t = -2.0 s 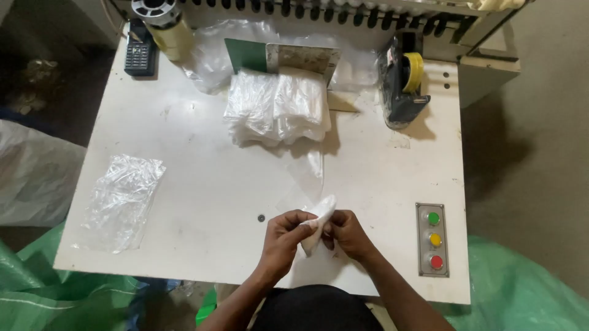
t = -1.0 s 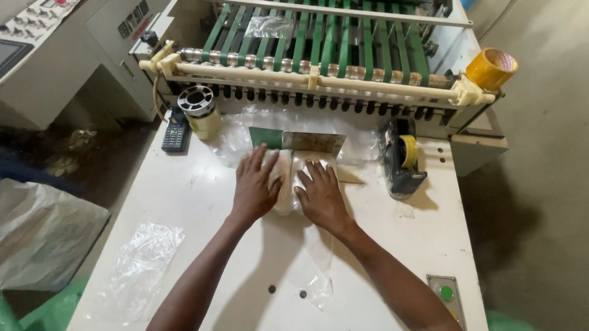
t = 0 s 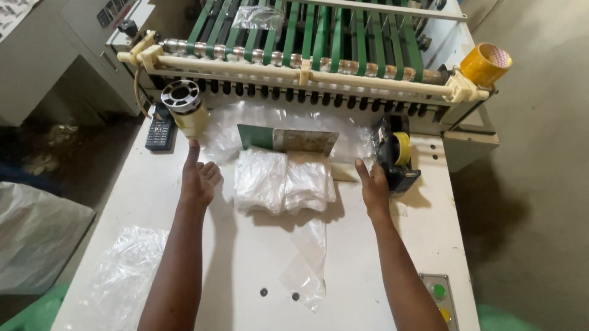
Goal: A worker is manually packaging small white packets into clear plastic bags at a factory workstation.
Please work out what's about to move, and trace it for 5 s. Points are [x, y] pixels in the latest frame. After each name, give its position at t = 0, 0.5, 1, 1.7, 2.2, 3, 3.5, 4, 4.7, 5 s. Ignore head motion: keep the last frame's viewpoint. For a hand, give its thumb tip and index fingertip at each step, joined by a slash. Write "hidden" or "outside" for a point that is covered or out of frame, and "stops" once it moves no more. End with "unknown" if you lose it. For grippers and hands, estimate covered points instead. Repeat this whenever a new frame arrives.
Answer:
bundle of translucent plastic bags: [230, 129] [242, 117] [217, 109] [219, 300] [296, 297] [309, 305] [312, 295] [302, 291] [338, 303] [335, 310]
bundle of translucent plastic bags: [352, 136] [336, 127] [345, 139] [374, 232] stops
left hand: [190, 136]/[201, 162] [217, 101]/[228, 118] [233, 117]/[202, 109] [238, 319]/[227, 284] [254, 280]/[254, 271] [300, 310]/[295, 310] [304, 289]/[286, 267] [307, 290]/[293, 275] [119, 297]/[109, 301] [143, 294]/[142, 295]
right hand: [355, 151]/[373, 156] [324, 127]/[358, 131] [354, 157]/[362, 148] [312, 308]/[316, 255] [341, 272]/[319, 276] [322, 325]/[313, 291] outside/[310, 295] [308, 304]/[305, 288] [337, 308]/[341, 286] [335, 324]/[330, 296]

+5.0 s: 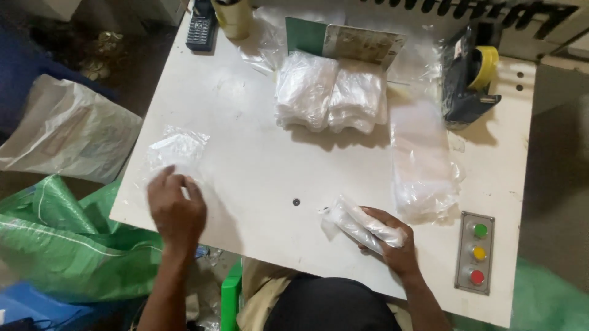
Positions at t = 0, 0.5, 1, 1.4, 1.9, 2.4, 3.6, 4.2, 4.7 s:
bundle of translucent plastic bags: [364, 226] [410, 231] [420, 222] [459, 234] [460, 230] [355, 229] [355, 174] [309, 192] [308, 193]
clear empty plastic bag: [179, 165] [326, 208] [353, 188] [361, 189] [316, 206] [325, 226] [356, 174] [309, 193] hidden
left hand: [187, 178]/[186, 180] [296, 178]/[327, 198] [328, 179]/[324, 180] [310, 167]/[304, 156] [279, 186]/[278, 188] [311, 230]/[301, 222] [364, 212]/[367, 211] [333, 227]/[347, 213] [297, 204]/[293, 173]
right hand: [363, 236]/[362, 213] [394, 238]/[412, 214] [409, 228]/[419, 202] [462, 239]/[458, 221] [461, 237]/[461, 218] [356, 235]/[351, 217] [358, 207]/[376, 197] [347, 188]/[326, 187] [264, 195]/[256, 163]

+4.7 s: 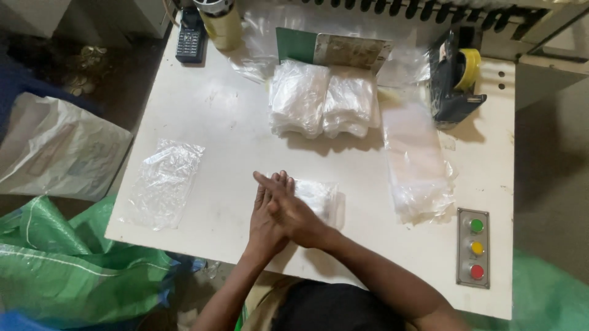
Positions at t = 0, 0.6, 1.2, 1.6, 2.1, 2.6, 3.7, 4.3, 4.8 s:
bundle of translucent plastic bags: [308, 200] [276, 169] [266, 180] stops
bundle of translucent plastic bags: [416, 161] [416, 161] [402, 188] [400, 179] [370, 199] [368, 194] [387, 232] [394, 231] [386, 240]
clear empty plastic bag: [164, 182] [164, 182] [164, 182] [164, 182] [164, 182] [164, 182] [199, 183] [375, 207] [365, 213]
left hand: [297, 211]/[292, 181] [279, 182]/[247, 160] [370, 204]/[330, 172] [401, 202]/[389, 186] [347, 229]/[348, 218] [341, 203]/[319, 188] [201, 192]/[202, 195] [362, 214]/[356, 213] [362, 213]/[353, 216]
right hand: [267, 205]/[256, 173] [457, 142]/[448, 133] [396, 190]/[406, 175] [394, 193]/[395, 181] [374, 224]/[367, 222] [366, 215]/[370, 196] [387, 234]/[383, 216] [403, 248]/[387, 228] [381, 237]/[377, 221]

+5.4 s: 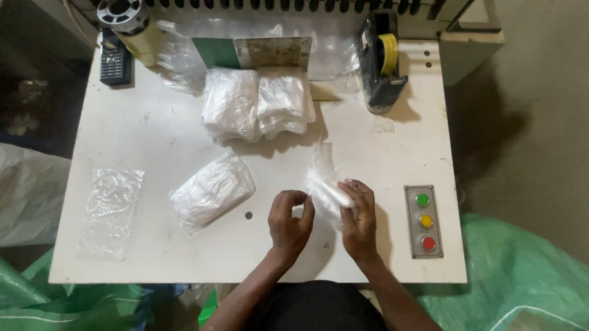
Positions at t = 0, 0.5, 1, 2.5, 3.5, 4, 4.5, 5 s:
bundle of translucent plastic bags: [329, 190] [325, 171] [292, 191] [316, 232] [307, 256] [273, 202] [290, 194] [303, 210]
clear empty plastic bag: [322, 184] [324, 169] [291, 192] hidden hidden hidden hidden hidden
left hand: [306, 197]/[307, 198] [326, 209]/[328, 210] [319, 225]/[325, 212] [297, 211]/[299, 215] [295, 241]/[294, 232] [270, 216]/[266, 212] [305, 209]/[306, 213] [291, 211]/[293, 212]
right hand: [344, 202]/[340, 185] [345, 200]/[343, 209] [342, 189]/[325, 188] [332, 237]/[328, 230] [302, 240]/[312, 243] [405, 56]/[389, 80] [350, 156]/[350, 155] [320, 217]/[322, 212]

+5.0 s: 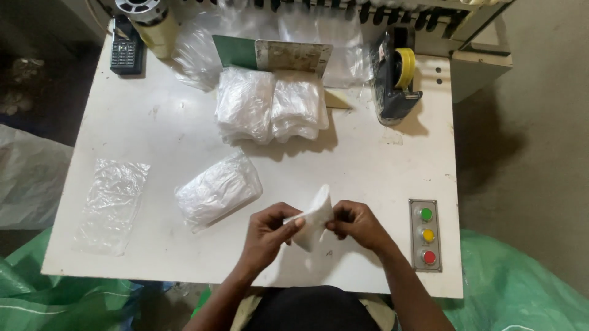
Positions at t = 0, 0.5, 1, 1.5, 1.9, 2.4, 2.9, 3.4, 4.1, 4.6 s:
bundle of translucent plastic bags: [218, 191] [284, 215] [315, 243] [317, 253] [275, 219] [275, 210] [304, 212] [305, 221] [241, 155] [248, 98]
bundle of translucent plastic bags: [311, 219] [323, 195] [367, 174] [367, 174] [367, 174] [367, 174] [367, 174] [375, 188] [335, 173] [291, 98]
left hand: [302, 221]/[304, 221] [267, 207]/[272, 209] [312, 230]/[304, 214] [305, 240]/[297, 229] [270, 228]/[269, 226] [277, 220]/[275, 214] [310, 221]/[308, 224] [282, 225]/[308, 202] [255, 167]/[228, 147] [249, 87]/[223, 59]
right hand: [327, 226]/[329, 221] [311, 227]/[300, 213] [320, 229]/[317, 214] [310, 239]/[317, 241] [430, 95]/[422, 96] [410, 120]/[411, 126] [314, 216]/[319, 231] [371, 198]/[357, 177] [350, 170]/[360, 150] [298, 100]/[304, 78]

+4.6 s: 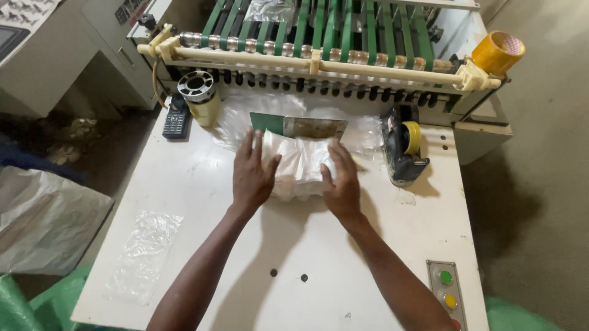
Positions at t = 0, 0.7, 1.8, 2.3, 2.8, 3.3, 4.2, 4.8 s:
bundle of translucent plastic bags: [239, 115] [246, 106] [259, 247] [319, 287] [316, 285] [314, 272] [332, 284] [394, 262]
bundle of translucent plastic bags: [362, 131] [355, 119] [377, 212] stops
clear empty plastic bag: [147, 256] [147, 256] [147, 256] [147, 256] [147, 256] [147, 256] [149, 250] [301, 269]
left hand: [281, 154]/[260, 131] [225, 89]/[224, 114] [256, 258]/[255, 237] [320, 271]/[309, 271] [309, 297]/[309, 292] [297, 270]/[304, 260] [185, 264]/[179, 260] [292, 269]/[296, 273]
right hand: [322, 164]/[327, 147] [357, 113]/[376, 122] [335, 282]/[340, 227] [327, 265]/[327, 270] [328, 304]/[322, 292] [324, 296]/[313, 270] [335, 286]/[334, 266] [398, 265]/[405, 251]

